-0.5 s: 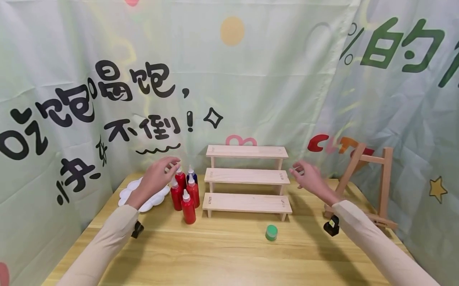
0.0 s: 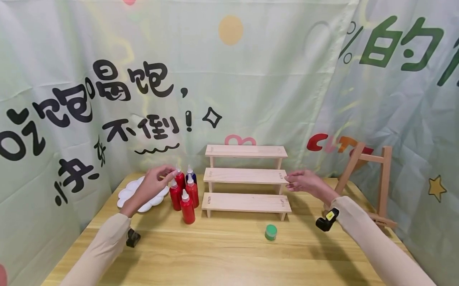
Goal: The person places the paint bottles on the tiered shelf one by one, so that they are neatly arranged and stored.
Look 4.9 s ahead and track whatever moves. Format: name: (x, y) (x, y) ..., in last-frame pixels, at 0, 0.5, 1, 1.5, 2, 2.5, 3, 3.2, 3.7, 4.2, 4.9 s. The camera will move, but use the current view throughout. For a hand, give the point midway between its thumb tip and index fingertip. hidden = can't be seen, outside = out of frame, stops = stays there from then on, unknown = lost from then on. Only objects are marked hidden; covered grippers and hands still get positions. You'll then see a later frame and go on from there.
red paint bottle: (176, 197) (176, 197) (175, 197) (171, 176) (178, 154) (194, 147) (215, 145) (224, 143) (246, 140) (249, 139) (263, 139)
left hand: (180, 173) (178, 184) (177, 181) (174, 159) (178, 135) (195, 123) (219, 121) (229, 119) (251, 118) (254, 131) (268, 131)

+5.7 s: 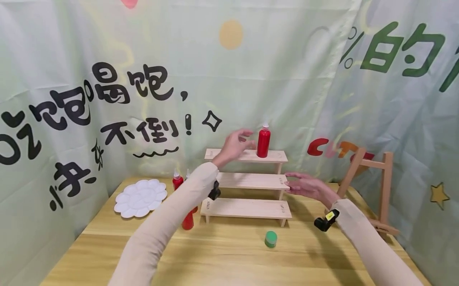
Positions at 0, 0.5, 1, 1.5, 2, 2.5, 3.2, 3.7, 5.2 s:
red paint bottle: (187, 218) (187, 218) (187, 218) (187, 218) (187, 218) (187, 215) (191, 205) (201, 183) (229, 143)
left hand: (258, 137) (230, 144) (209, 175) (202, 195) (193, 208) (189, 210) (191, 198) (203, 176) (230, 134)

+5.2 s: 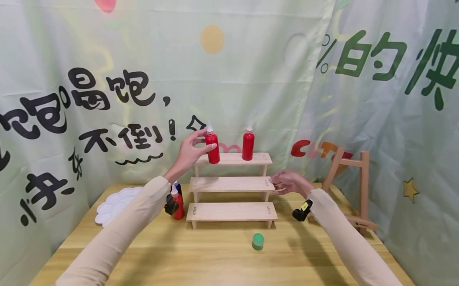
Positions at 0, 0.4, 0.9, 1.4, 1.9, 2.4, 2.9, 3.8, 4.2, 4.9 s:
red paint bottle: (212, 147) (222, 143) (235, 145) stops
left hand: (214, 137) (225, 134) (240, 137) (241, 138) (240, 137) (228, 133) (206, 143) (186, 177) (181, 184) (183, 196)

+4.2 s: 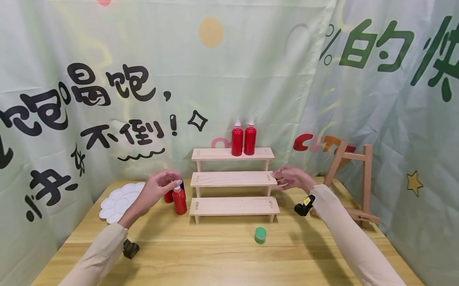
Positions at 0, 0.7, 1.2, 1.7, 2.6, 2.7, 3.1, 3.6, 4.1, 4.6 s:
red paint bottle: (179, 200) (180, 200) (180, 201) (180, 202) (177, 193) (177, 190) (181, 179) (183, 164) (190, 151) (199, 143)
left hand: (183, 180) (185, 192) (183, 195) (181, 196) (180, 190) (181, 186) (183, 174) (186, 158) (193, 144) (204, 134)

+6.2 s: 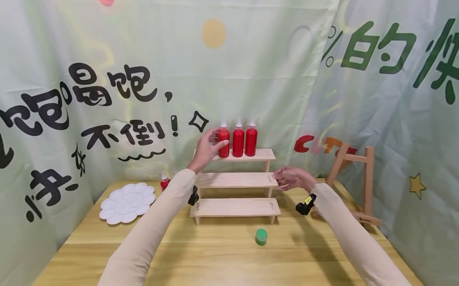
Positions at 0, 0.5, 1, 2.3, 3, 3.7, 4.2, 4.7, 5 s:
red paint bottle: (166, 184) (166, 184) (166, 184) (166, 184) (166, 184) (166, 184) (167, 194) stops
left hand: (228, 135) (229, 136) (229, 135) (202, 149) (185, 161) (167, 173) (167, 183) (170, 185) (171, 185)

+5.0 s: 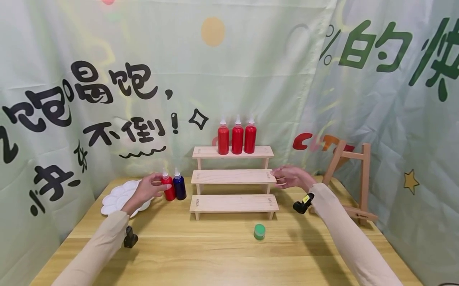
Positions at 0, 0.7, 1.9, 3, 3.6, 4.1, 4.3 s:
red paint bottle: (169, 188) (162, 176) (171, 153) (204, 168) (217, 171) (231, 167) (235, 167)
left hand: (171, 182) (164, 169) (173, 144) (208, 161) (221, 163) (235, 160) (240, 158)

